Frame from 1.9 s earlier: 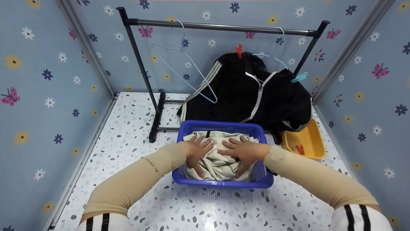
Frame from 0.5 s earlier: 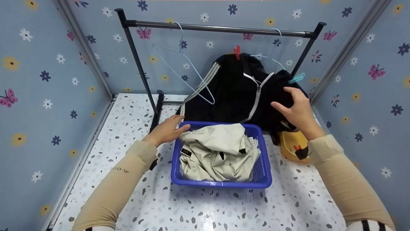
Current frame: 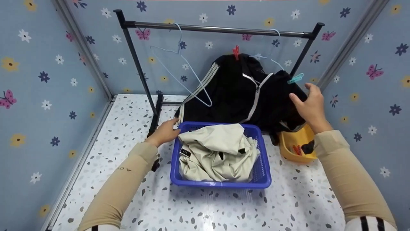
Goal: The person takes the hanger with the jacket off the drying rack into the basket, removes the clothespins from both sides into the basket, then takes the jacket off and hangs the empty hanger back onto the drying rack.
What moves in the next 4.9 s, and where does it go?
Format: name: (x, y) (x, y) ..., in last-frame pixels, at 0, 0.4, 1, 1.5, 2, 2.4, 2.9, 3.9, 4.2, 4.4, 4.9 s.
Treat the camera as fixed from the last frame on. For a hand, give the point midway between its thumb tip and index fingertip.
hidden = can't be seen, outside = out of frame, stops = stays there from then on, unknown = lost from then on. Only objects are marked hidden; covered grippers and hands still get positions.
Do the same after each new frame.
black zip jacket: (245, 98) (245, 97) (244, 97) (245, 98) (247, 97) (249, 98) (249, 99) (247, 96) (248, 94) (249, 90) (243, 92)
light blue wire hanger: (268, 58) (268, 58) (268, 58) (268, 59) (267, 59) (266, 59) (266, 59) (265, 57) (267, 53) (269, 47) (261, 48)
teal clothespin: (295, 79) (295, 79) (295, 79) (295, 79) (295, 79) (295, 79) (295, 79) (294, 80) (297, 77) (299, 71) (296, 69)
red clothespin: (236, 53) (236, 53) (236, 53) (236, 53) (236, 53) (236, 53) (236, 53) (227, 53) (228, 50) (229, 43) (218, 48)
left hand: (175, 121) (176, 123) (179, 115) (190, 97) (208, 77) (222, 73) (215, 75) (206, 64) (205, 57) (205, 53) (200, 58)
right hand: (293, 85) (293, 82) (290, 84) (289, 84) (289, 85) (289, 85) (289, 86) (288, 86) (291, 83) (293, 78) (291, 75)

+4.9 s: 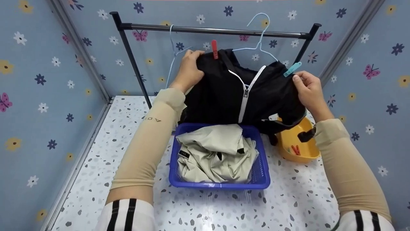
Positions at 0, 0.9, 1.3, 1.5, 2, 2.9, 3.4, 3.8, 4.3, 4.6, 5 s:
black zip jacket: (240, 93) (228, 103) (227, 116) (226, 123) (219, 131) (219, 134) stops
light blue wire hanger: (258, 49) (240, 64) (234, 86) (230, 97) (222, 118) (220, 127) stops
teal clothespin: (293, 69) (280, 81) (273, 100) (268, 109) (258, 127) (253, 136) (253, 137) (254, 137) (260, 130) (264, 128) (275, 123)
red clothespin: (215, 49) (193, 71) (189, 95) (187, 106) (182, 125) (182, 137) stops
left hand: (197, 59) (181, 81) (175, 103) (174, 114) (172, 132) (174, 142) (172, 144) stops
right hand: (288, 76) (279, 87) (271, 105) (267, 114) (255, 131) (250, 132) (251, 132) (254, 131) (259, 125) (262, 123) (269, 119)

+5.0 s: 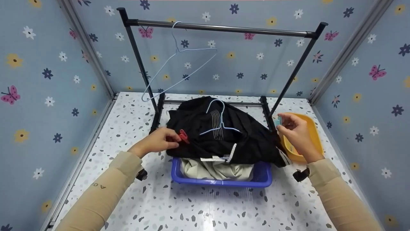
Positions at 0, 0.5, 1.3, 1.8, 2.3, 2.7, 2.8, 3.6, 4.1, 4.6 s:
teal clothespin: (278, 122) (289, 120) (296, 126) (290, 135) (288, 139) (288, 139) (289, 143) stops
right hand: (273, 118) (284, 116) (290, 123) (284, 133) (283, 137) (285, 136) (286, 133) (271, 103) (245, 101) (221, 109)

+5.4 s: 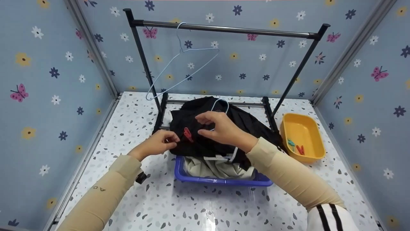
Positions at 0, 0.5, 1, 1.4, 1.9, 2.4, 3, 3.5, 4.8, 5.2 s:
red clothespin: (188, 134) (188, 134) (187, 132) (186, 134) (186, 134) (188, 126) (211, 117) (237, 108) (283, 107) (295, 112)
right hand: (193, 122) (186, 126) (181, 130) (181, 134) (180, 133) (182, 126) (205, 114) (231, 106) (277, 103) (288, 110)

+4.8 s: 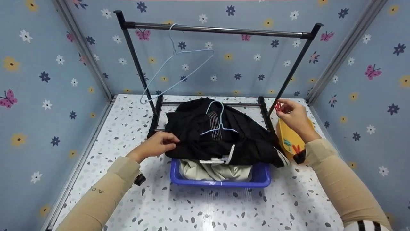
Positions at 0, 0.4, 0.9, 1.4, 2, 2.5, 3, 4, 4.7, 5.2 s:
red clothespin: (278, 107) (290, 111) (295, 121) (292, 129) (289, 136) stops
right hand: (272, 104) (284, 110) (288, 120) (287, 131) (286, 138) (288, 133) (293, 119) (277, 106) (250, 110) (233, 115)

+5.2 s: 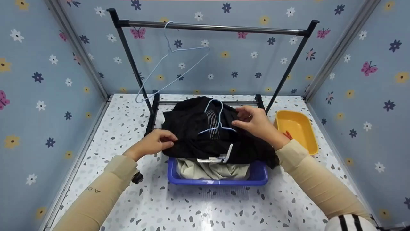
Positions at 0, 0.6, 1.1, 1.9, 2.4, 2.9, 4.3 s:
light blue wire hanger: (220, 126) (220, 126) (221, 126) (232, 125) (241, 124) (244, 122) (235, 111)
left hand: (171, 140) (171, 140) (179, 137) (177, 135) stops
right hand: (230, 114) (215, 120) (214, 122) (225, 121) (233, 119) (236, 118) (229, 106)

